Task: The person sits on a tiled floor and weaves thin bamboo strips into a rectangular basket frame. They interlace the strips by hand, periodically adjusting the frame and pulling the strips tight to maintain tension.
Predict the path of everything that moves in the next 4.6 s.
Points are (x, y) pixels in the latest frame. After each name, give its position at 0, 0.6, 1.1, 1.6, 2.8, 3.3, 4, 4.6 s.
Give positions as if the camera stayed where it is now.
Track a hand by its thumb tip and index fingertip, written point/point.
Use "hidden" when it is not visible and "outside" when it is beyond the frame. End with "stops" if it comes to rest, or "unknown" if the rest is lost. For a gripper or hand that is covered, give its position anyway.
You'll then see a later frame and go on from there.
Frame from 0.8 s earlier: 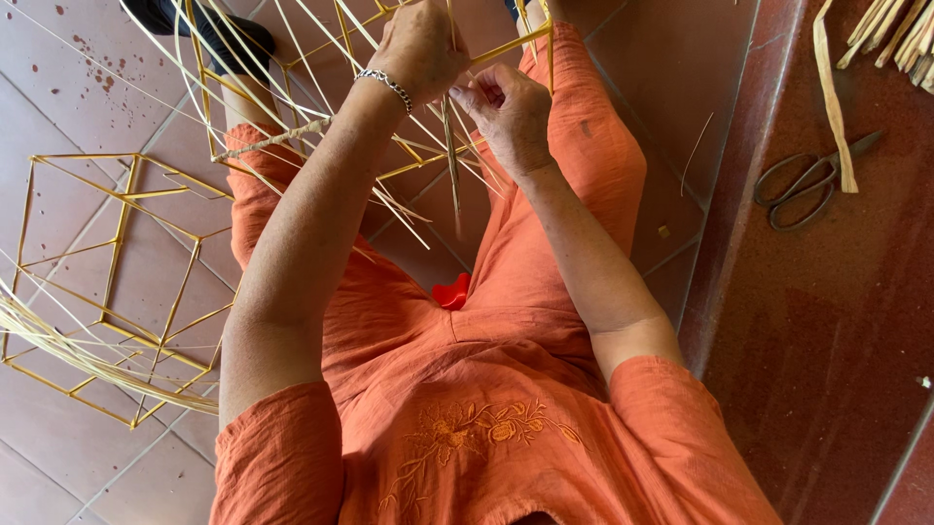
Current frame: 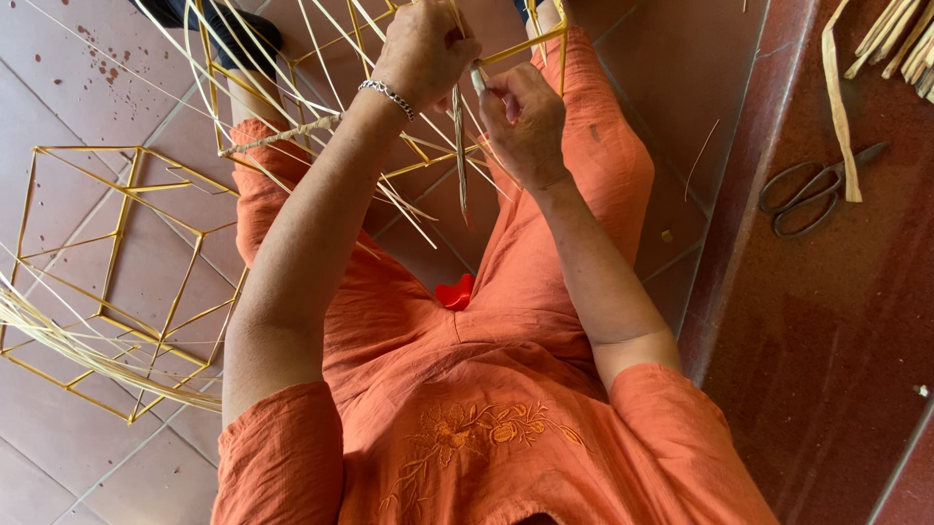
yellow basket frame with bamboo strips: (379, 61) (380, 60) (382, 60) (386, 59) (382, 59) (379, 60) (421, 57) outside
flat dried fiber binding strand: (477, 80) (480, 94) (528, 42) (519, 78) (527, 51) (519, 76) (536, 32) outside
left hand: (467, 42)/(464, 53) (470, 53)/(484, 41) (485, 76)/(472, 32) (480, 76)/(491, 70) (491, 71)/(504, 57) (419, 76)/(407, 10) (169, 339)/(166, 331) (166, 332)/(171, 332)
right hand: (485, 89)/(488, 97) (482, 111)/(478, 111) (525, 30)/(524, 20) (537, 3)/outside (549, 14)/(563, 3) (525, 78)/(540, 82) (552, 42)/(563, 43) (567, 2)/(573, 5)

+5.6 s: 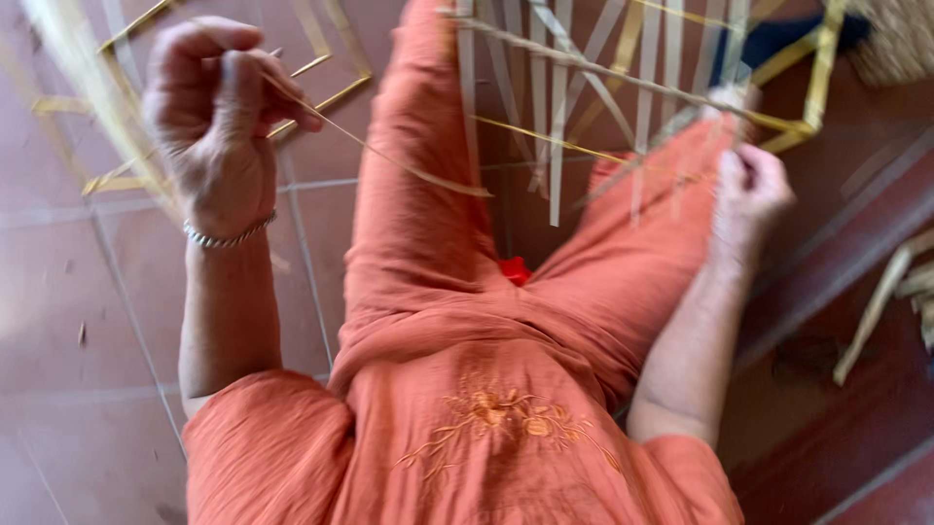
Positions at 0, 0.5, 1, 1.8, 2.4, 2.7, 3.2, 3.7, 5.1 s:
yellow basket frame with bamboo strips: (635, 73) (604, 53) (600, 64) (595, 82) (602, 88) (604, 90) (617, 75) (610, 73) (618, 71)
flat dried fiber binding strand: (741, 128) (688, 148) (681, 166) (712, 158) (719, 164) (720, 170) (741, 122) (691, 117) (724, 145)
single thin bamboo strip: (358, 141) hidden hidden (672, 142) (681, 148) (679, 148) (699, 111) (694, 106) (699, 119)
right hand: (732, 151)/(740, 145) (688, 171)/(688, 172) (680, 174)/(674, 176) (738, 169)/(712, 186) (737, 162)/(718, 170) (739, 161)/(718, 167) (771, 115)/(746, 127) (664, 151)/(671, 147) (731, 165)/(739, 151)

